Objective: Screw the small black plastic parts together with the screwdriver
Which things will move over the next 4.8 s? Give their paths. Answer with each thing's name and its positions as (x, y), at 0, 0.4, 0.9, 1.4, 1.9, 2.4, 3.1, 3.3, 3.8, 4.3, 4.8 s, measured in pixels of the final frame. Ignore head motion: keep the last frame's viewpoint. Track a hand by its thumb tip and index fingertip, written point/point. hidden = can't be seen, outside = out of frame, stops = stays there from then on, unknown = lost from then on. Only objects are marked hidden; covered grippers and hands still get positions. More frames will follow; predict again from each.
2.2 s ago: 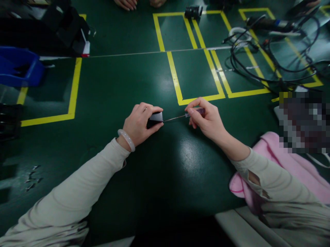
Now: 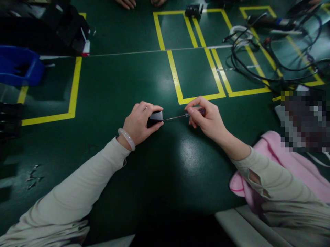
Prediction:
purple-handled screwdriver: (185, 115) (185, 115) (185, 114) (185, 116) (185, 114) (185, 115) (189, 113) (186, 113) (168, 108) (172, 107) (177, 107)
left hand: (161, 121)/(161, 109) (161, 122)/(161, 109) (161, 121)/(161, 110) (161, 121)/(161, 110) (161, 121)/(161, 110) (161, 122)/(161, 110) (162, 123)/(165, 108) (161, 124)/(165, 110) (163, 125)/(161, 110) (162, 121)/(161, 119) (164, 119)/(164, 117)
right hand: (185, 109)/(188, 111) (186, 109)/(188, 110) (186, 110)/(188, 107) (185, 110)/(188, 111) (187, 108)/(189, 108) (187, 109)/(190, 106) (190, 108)/(192, 105) (184, 109)/(182, 104) (164, 108)/(157, 104) (163, 109)/(159, 107) (168, 114)/(163, 113)

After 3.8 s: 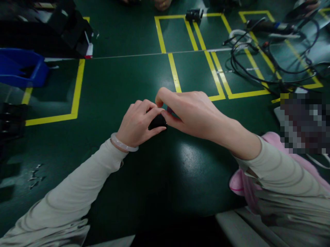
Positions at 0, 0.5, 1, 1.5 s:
purple-handled screwdriver: (169, 110) (173, 109) (178, 108) (183, 107)
left hand: (163, 126)/(162, 111) (163, 122)/(162, 120) (164, 120)/(165, 119) (165, 122)/(163, 121)
right hand: (165, 109)/(159, 105) (164, 111)/(160, 108) (169, 115)/(164, 114) (184, 99)/(175, 100)

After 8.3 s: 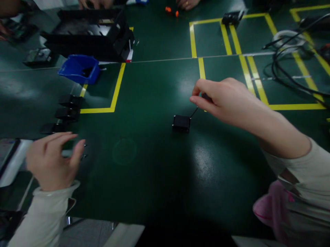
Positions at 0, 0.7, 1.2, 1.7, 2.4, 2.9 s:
left hand: (86, 145)/(77, 135) (198, 130)/(192, 115) (195, 128)/(191, 117) stops
right hand: (194, 99)/(193, 98) (199, 98)/(193, 94) (197, 101)/(195, 99) (199, 99)/(195, 98) (201, 97)/(196, 95) (197, 96)/(197, 97)

